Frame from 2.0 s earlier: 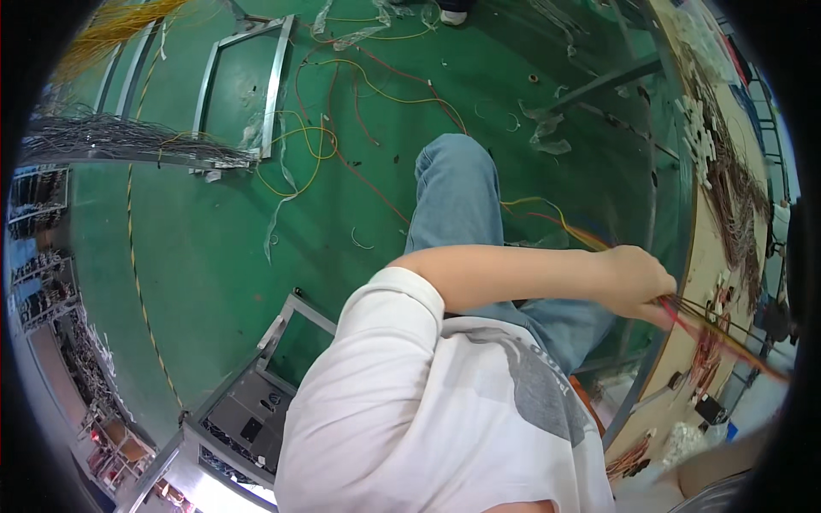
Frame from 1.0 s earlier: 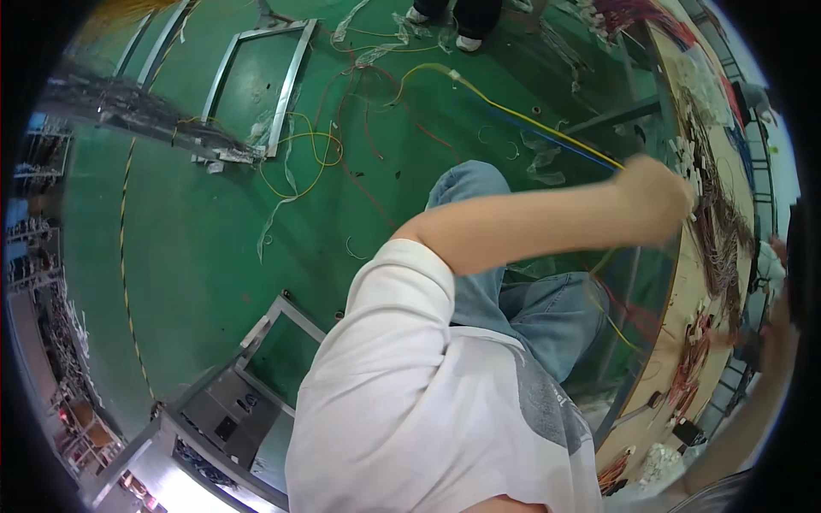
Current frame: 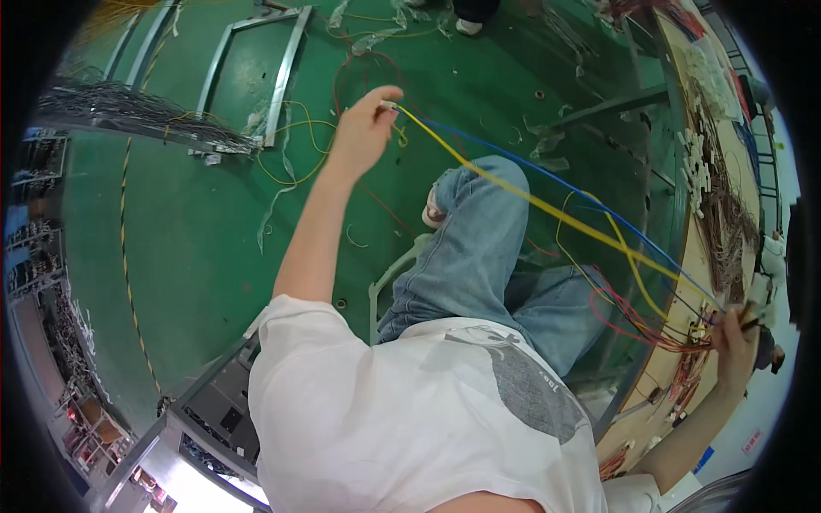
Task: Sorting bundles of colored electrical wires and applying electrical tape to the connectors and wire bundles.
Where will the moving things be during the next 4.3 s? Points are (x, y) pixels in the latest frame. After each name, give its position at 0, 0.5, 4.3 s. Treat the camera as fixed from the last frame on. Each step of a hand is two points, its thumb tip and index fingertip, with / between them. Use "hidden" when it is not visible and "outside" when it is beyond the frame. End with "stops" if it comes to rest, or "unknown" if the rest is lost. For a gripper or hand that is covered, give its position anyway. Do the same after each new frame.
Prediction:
multicolored wire harness with white connectors: (680, 308) (636, 229) (615, 390)
left hand: (393, 116)/(400, 106) (639, 196)/(651, 198) (221, 20)/(232, 14)
right hand: (734, 311)/(732, 307) (589, 237)/(584, 217) (648, 362)/(644, 356)

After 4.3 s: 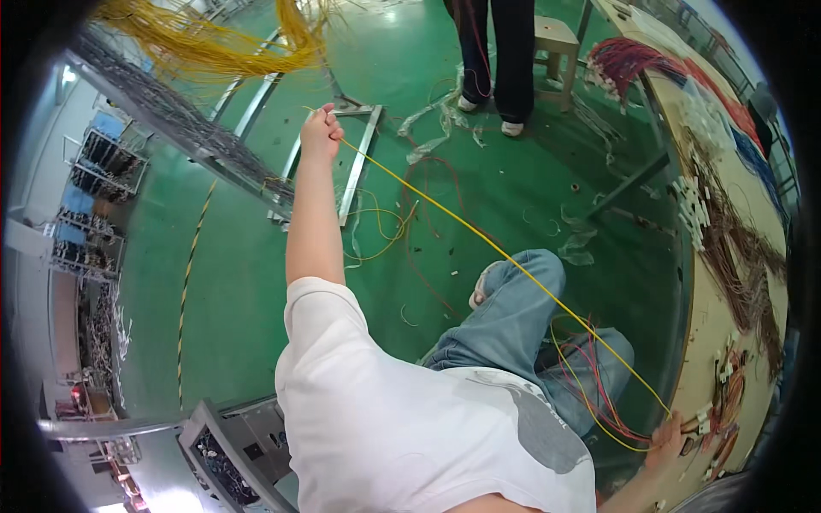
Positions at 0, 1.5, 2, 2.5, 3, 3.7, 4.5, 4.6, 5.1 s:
multicolored wire harness with white connectors: (629, 417) (738, 310) (731, 338) (728, 343) (726, 349) (721, 350) stops
left hand: (322, 108)/(330, 105) (715, 310)/(699, 360) (702, 318)/(693, 323) (693, 332)/(693, 315) (685, 329)/(699, 312) (700, 312)/(698, 310) (693, 307)/(692, 294) (692, 311)/(692, 295) (686, 347)/(676, 349)
right hand: (677, 414)/(674, 409) (727, 290)/(711, 290) (725, 310)/(709, 307) (722, 312)/(709, 311) (721, 312)/(712, 315) (712, 320)/(701, 322) (703, 326)/(694, 321) (707, 328)/(694, 324) (708, 334)/(698, 332)

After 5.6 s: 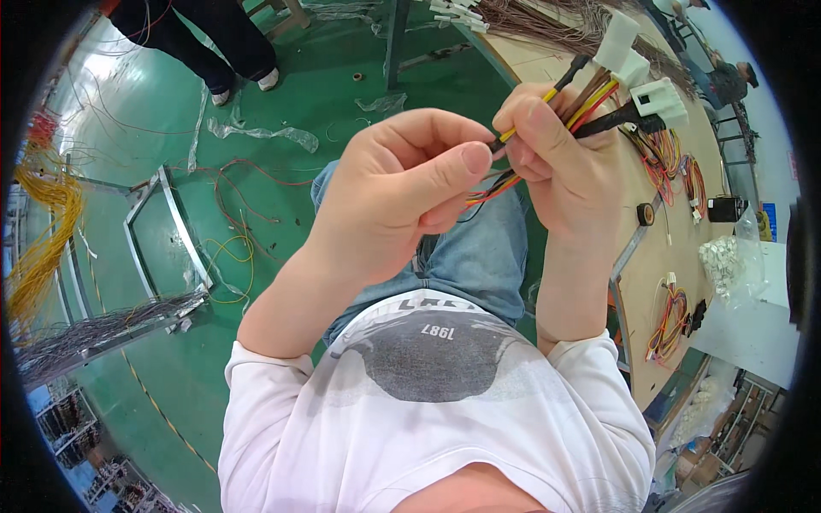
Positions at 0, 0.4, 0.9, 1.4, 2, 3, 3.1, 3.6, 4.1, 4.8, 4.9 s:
multicolored wire harness with white connectors: (564, 126) (562, 127) (532, 143) (526, 136) (524, 130) (584, 225) (588, 211) (584, 188) (606, 188) (604, 254) (609, 263)
left hand: (480, 144)/(491, 150) (474, 145)/(470, 136) (447, 107)/(440, 101) (456, 125)/(439, 135) (463, 146)/(451, 168) (369, 96)/(371, 111) (396, 97)/(384, 96) (441, 79)/(442, 84) (556, 160)/(545, 181) (572, 228)/(579, 219) (577, 238)/(583, 232)
right hand: (537, 110)/(513, 122) (501, 100)/(498, 117) (472, 122)/(464, 97) (472, 120)/(466, 126) (478, 104)/(465, 123) (613, 210)/(597, 225) (577, 189)/(563, 202) (581, 154)/(550, 173) (581, 159)/(566, 159) (585, 256)/(580, 263) (586, 262)/(581, 266)

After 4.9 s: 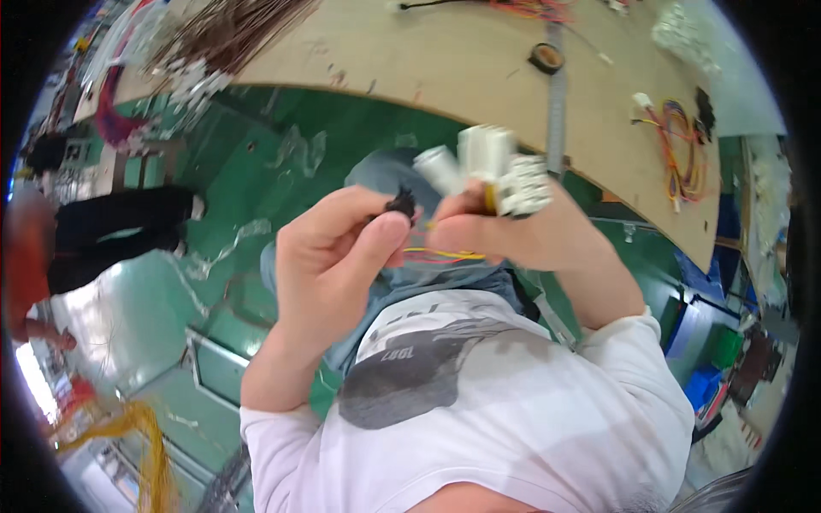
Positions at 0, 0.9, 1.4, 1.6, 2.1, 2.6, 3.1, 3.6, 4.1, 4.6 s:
multicolored wire harness with white connectors: (477, 212) (500, 225) (498, 205) (472, 210) (450, 217) (437, 203) (433, 205) (447, 225) (448, 209) (446, 206)
left hand: (392, 237)/(403, 216) (361, 89)/(361, 97) (294, 130)/(297, 121) (258, 170)/(264, 151) (245, 164)/(264, 152) (270, 202)/(356, 169) (350, 260)/(344, 190) (315, 258)/(328, 199) (319, 270)/(324, 197) (379, 258)/(384, 240)
right hand: (437, 243)/(445, 243) (474, 242)/(478, 237) (483, 205)/(486, 212) (461, 203)/(466, 208) (435, 216)/(444, 219) (413, 226)/(417, 219) (405, 237)/(414, 222) (410, 248)/(408, 232) (417, 249)/(419, 243) (410, 247)/(406, 240)

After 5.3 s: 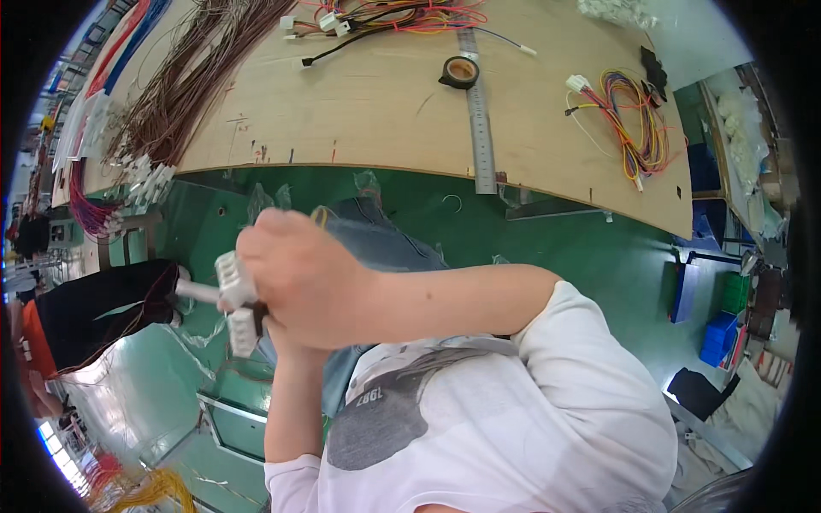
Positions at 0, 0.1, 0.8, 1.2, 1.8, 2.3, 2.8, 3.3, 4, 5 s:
multicolored wire harness with white connectors: (263, 289) (267, 365) (317, 373) (329, 367) (337, 378) (327, 371) (338, 364) (334, 366) (354, 384) (206, 381)
roll of black electrical tape: (459, 72) (459, 72) (312, 316) (306, 316) (313, 323) (312, 339) (289, 310) (306, 325) (351, 341) (505, 78)
left hand: (285, 260)/(301, 250) (267, 296)/(287, 278) (283, 325)/(288, 322) (297, 328)/(294, 316) (308, 335)/(298, 320) (295, 331)/(295, 331) (308, 327)/(307, 331) (300, 326)/(303, 323) (333, 337)/(340, 344) (207, 336)/(232, 364)
right hand: (263, 307)/(253, 297) (293, 365)/(263, 354) (338, 323)/(315, 280) (323, 331)/(310, 297) (308, 324)/(298, 291) (308, 319)/(307, 307) (281, 317)/(283, 302) (315, 325)/(308, 305) (355, 343)/(355, 330) (496, 73)/(484, 51)

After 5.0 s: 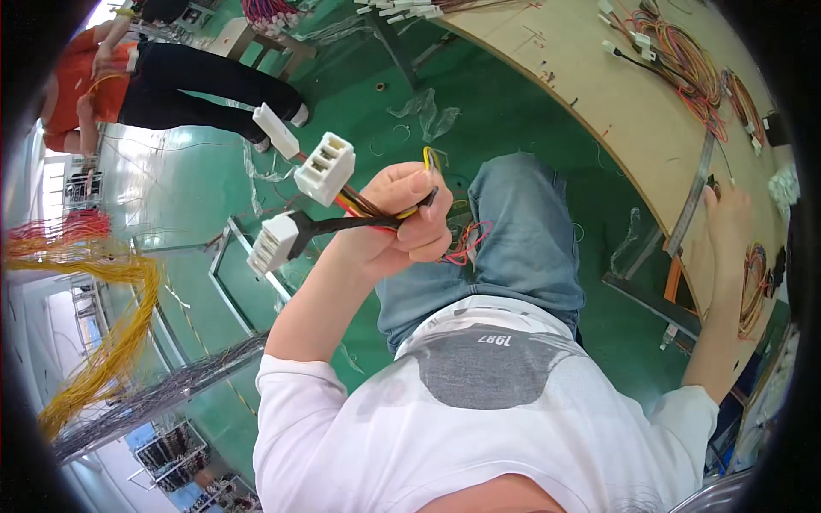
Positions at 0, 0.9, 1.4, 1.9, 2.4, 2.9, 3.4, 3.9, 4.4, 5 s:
multicolored wire harness with white connectors: (366, 212) (440, 282) (402, 238) (377, 113) (420, 121) (401, 121) (310, 169) (307, 204) (304, 216) (312, 178)
left hand: (420, 169)/(420, 217) (452, 241)/(432, 241) (399, 174)/(425, 196) (347, 123)/(408, 116) (390, 126)/(425, 164) (404, 144)/(442, 187) (197, 121)/(231, 142) (296, 254)/(338, 251) (151, 332)/(177, 356) (187, 192)/(203, 201)
right hand: (709, 180)/(711, 159) (471, 216)/(479, 206) (438, 182)/(448, 177) (415, 127)/(403, 118) (413, 116)/(402, 107) outside/(401, 20) (332, 163)/(340, 194) (313, 182)/(418, 204) (626, 127)/(657, 147) (457, 158)/(490, 158)

